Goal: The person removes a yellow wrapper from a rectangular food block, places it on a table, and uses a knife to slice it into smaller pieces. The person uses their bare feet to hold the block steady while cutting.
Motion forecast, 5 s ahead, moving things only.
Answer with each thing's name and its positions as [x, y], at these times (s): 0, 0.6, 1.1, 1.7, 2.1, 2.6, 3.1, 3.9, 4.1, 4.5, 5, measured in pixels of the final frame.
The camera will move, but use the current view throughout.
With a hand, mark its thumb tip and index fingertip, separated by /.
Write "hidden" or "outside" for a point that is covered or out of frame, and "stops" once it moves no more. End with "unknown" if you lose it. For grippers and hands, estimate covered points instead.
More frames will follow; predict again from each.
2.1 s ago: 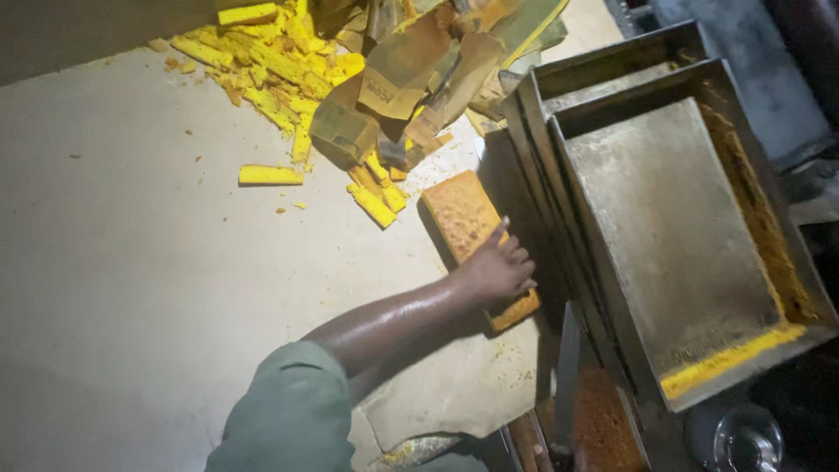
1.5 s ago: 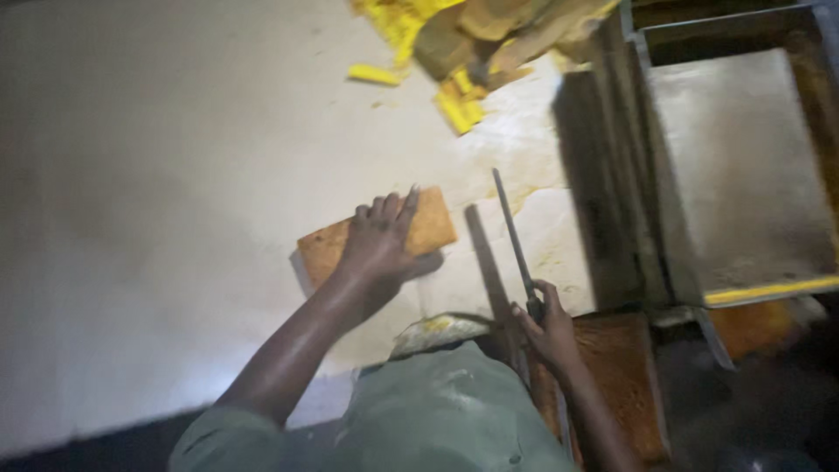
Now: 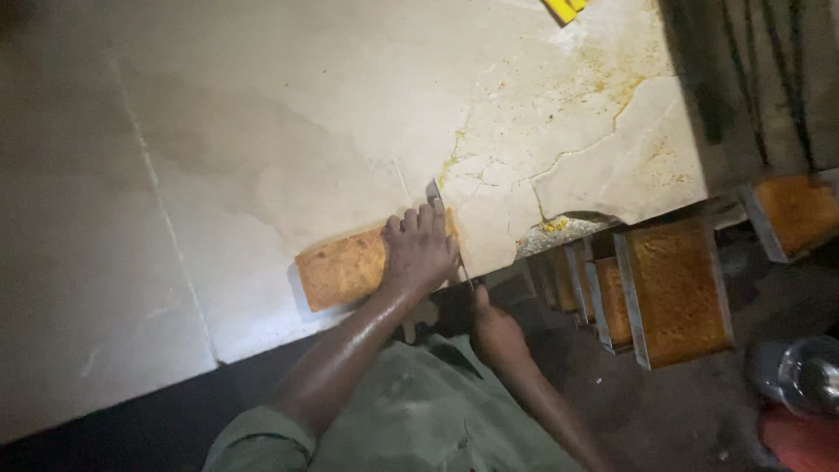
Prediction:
rectangular golden-brown cake loaf: [376, 261] [347, 248] [361, 220] [355, 211] [357, 193] [359, 195] [321, 142] [323, 164] [362, 231] [365, 251] [368, 258]
long knife with dark handle: [458, 256] [495, 250] [425, 219] [386, 185] [390, 183] [411, 269] [429, 283] [506, 82] [473, 163] [452, 247] [428, 199]
left hand: [451, 239]/[432, 200] [417, 247]/[422, 217] [374, 168]/[360, 129] [376, 167]/[360, 124] [380, 221]/[371, 181] [378, 214]/[367, 173] [349, 230]/[356, 203] [372, 172]/[343, 94] [406, 244]/[397, 176] [427, 265]/[408, 205] [435, 235]/[422, 199]
right hand: [483, 326]/[488, 293] [491, 321]/[508, 295] [436, 279]/[441, 250] [401, 242]/[407, 223] [396, 241]/[407, 221] [427, 356]/[439, 342] [469, 324]/[477, 309] [505, 147]/[516, 139] [479, 225]/[486, 208] [469, 321]/[475, 287] [452, 270]/[456, 248]

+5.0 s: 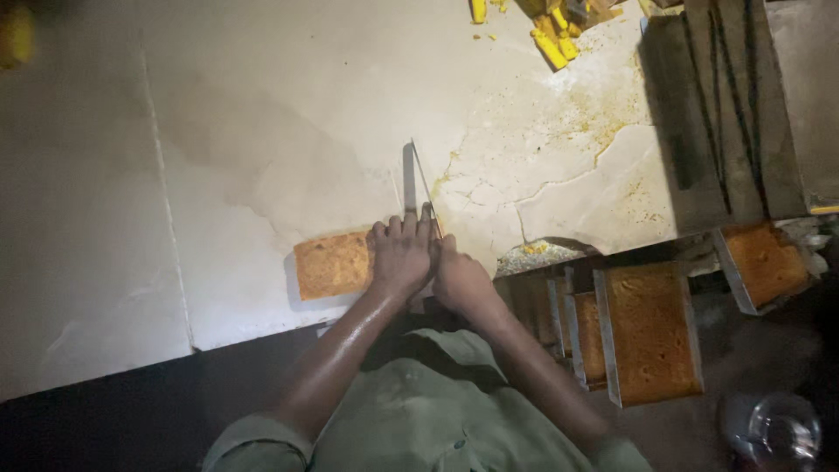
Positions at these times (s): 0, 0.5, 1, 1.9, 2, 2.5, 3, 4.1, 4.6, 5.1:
rectangular golden-brown cake loaf: [368, 261] [376, 256] [381, 255] [390, 257] [390, 253] [394, 257] [396, 255] [403, 246] [407, 244] [410, 242]
long knife with dark handle: [431, 207] [446, 224] [452, 257] [436, 215] [455, 255] [435, 215] [441, 225] [444, 240] [448, 265] [449, 264]
right hand: [450, 280]/[456, 258] [456, 297]/[465, 261] [468, 326]/[473, 291] [448, 303]/[463, 267] [465, 326]/[477, 296] [443, 301]/[461, 263] [450, 300]/[460, 266] [459, 319]/[468, 281] [460, 354]/[471, 308] [460, 326]/[472, 299]

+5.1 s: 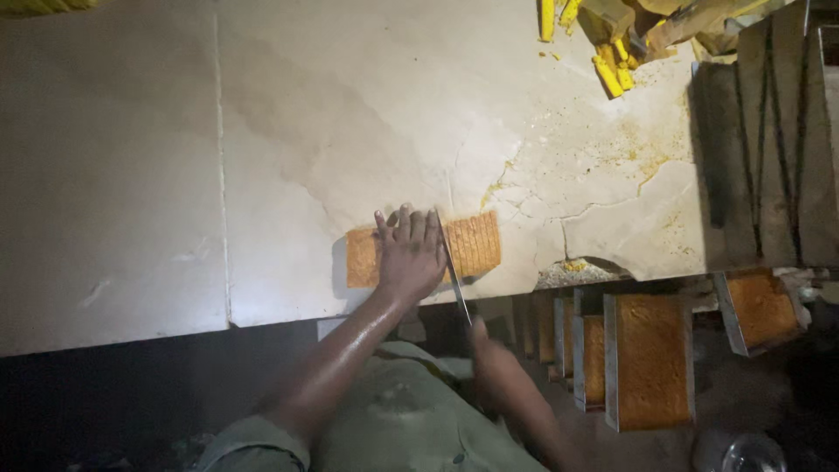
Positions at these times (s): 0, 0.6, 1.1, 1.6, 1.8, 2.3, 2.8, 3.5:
rectangular golden-brown cake loaf: [423, 250] [428, 248] [432, 250] [432, 248] [435, 246] [440, 252] stops
long knife with dark handle: [455, 278] [453, 271] [439, 223] [438, 222] [448, 263] [435, 224] [436, 228] [426, 218]
right hand: [460, 340]/[473, 315] [455, 349]/[482, 308] [436, 302]/[455, 273] [430, 299]/[456, 254] [445, 348]/[465, 292] [437, 309]/[455, 268] [438, 303]/[451, 267] [424, 299]/[441, 266]

